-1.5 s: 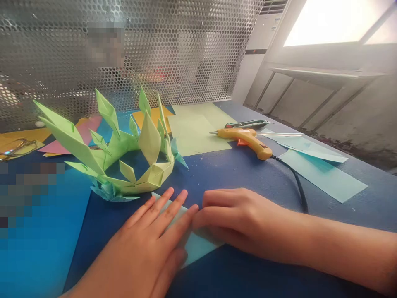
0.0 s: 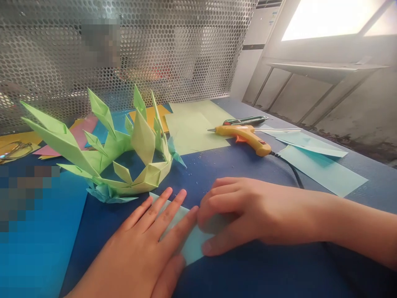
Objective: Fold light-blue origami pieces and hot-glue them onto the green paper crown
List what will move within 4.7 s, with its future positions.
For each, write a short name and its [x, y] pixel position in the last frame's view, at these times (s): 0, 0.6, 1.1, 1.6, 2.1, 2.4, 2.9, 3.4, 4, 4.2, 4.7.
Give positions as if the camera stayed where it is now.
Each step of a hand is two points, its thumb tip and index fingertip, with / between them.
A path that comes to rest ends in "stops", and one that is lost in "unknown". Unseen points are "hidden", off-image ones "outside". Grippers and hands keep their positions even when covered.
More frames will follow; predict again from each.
left hand: [173, 245]/[200, 210] [174, 244]/[199, 212] [174, 246]/[199, 209] [174, 245]/[203, 210] [176, 246]/[200, 211] [174, 246]/[196, 208] [174, 247]/[194, 208] [172, 247]/[194, 208] [173, 251]/[198, 212] [169, 248]/[207, 217] [162, 241]/[211, 245]
right hand: [220, 223]/[207, 253] [204, 254]/[205, 236] [198, 255]/[208, 234] [196, 233]/[211, 224] [195, 242]/[203, 229] [191, 244]/[198, 225] [193, 260]/[195, 223] [192, 260]/[199, 226] [214, 241]/[207, 233] [227, 230]/[215, 237] [235, 226]/[213, 236]

